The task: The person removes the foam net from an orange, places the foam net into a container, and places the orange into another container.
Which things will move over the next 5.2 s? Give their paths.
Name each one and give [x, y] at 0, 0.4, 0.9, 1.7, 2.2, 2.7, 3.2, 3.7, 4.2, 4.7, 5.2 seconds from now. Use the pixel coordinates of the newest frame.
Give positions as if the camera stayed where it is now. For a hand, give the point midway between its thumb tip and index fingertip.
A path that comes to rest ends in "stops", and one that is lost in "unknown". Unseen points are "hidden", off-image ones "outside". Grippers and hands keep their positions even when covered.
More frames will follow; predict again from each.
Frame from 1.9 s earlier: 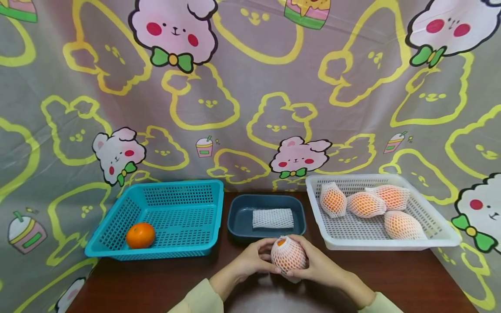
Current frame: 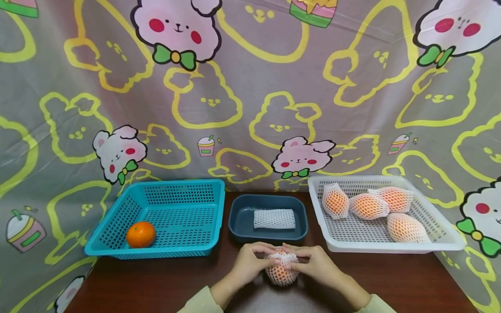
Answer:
left hand: [280, 258] [279, 258] [279, 255] [276, 258] [275, 258] [279, 257] [277, 259] [276, 256] [277, 263] [277, 264] [270, 261]
right hand: [284, 258] [285, 259] [284, 259] [284, 259] [282, 259] [281, 258] [279, 260] [281, 257] [283, 269] [284, 270] [284, 261]

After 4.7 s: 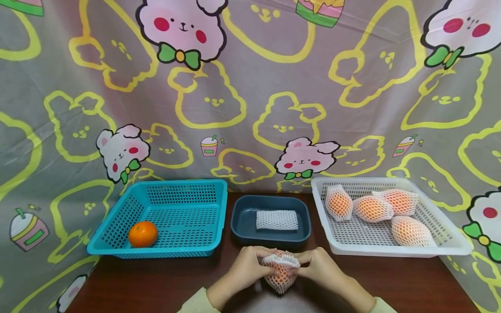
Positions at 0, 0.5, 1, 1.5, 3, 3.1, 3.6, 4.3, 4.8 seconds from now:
white foam net: [280, 268] [279, 268] [278, 263] [279, 268] [280, 249] [282, 245] [289, 212] [277, 221] [271, 229]
right hand: [287, 272] [287, 263] [282, 270] [284, 273] [286, 256] [287, 250] [296, 221] [287, 220] [276, 231]

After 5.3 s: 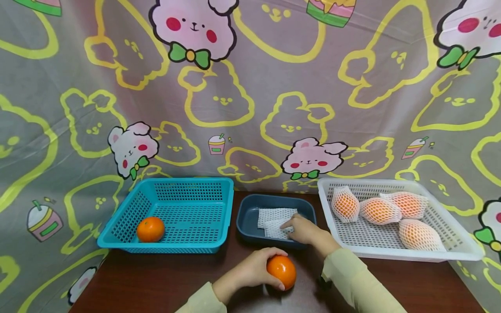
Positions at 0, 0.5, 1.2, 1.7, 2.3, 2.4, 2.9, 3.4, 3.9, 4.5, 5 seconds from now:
orange: [281, 272] [282, 272] [277, 266] [263, 255] [230, 232] [227, 229] [207, 218] [188, 224] [179, 227] [171, 229] [171, 230]
left hand: [286, 272] [287, 271] [281, 260] [267, 248] [233, 223] [229, 220] [208, 210] [191, 218] [180, 222] [171, 224] [172, 225]
right hand: [284, 235] [287, 229] [280, 224] [269, 217] [245, 221] [240, 222] [227, 226] stops

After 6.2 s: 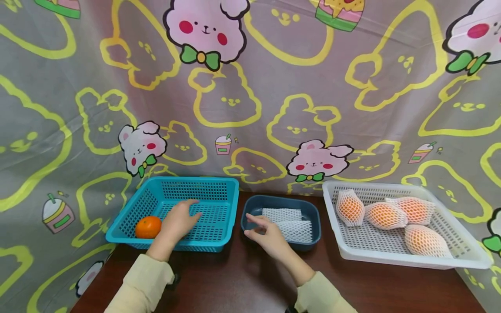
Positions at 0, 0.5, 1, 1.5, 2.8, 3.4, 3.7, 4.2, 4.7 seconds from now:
left hand: [199, 209] [219, 207] [244, 210] [268, 217] [332, 227] [337, 230] stops
right hand: [245, 223] [265, 219] [303, 208] [338, 200] [349, 208] [350, 209] [349, 214] stops

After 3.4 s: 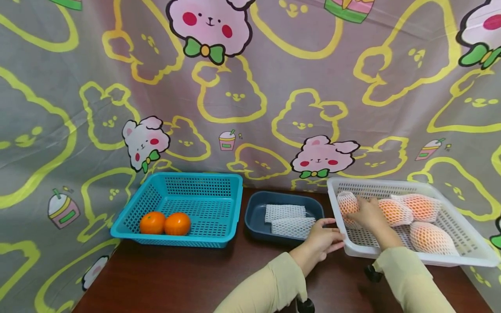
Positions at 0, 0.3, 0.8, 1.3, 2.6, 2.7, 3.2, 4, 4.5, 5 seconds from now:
orange in white foam net: [348, 205] [349, 207] [349, 209] [352, 209] [349, 202] [346, 205] [331, 218] [305, 255] [297, 262] [296, 265]
left hand: [342, 228] [342, 228] [342, 228] [342, 228] [341, 226] [339, 226] [318, 237] [288, 267] [285, 262] [294, 258]
right hand: [355, 206] [354, 211] [355, 214] [355, 211] [344, 202] [341, 204] [325, 218] [297, 256] [291, 261] [291, 259]

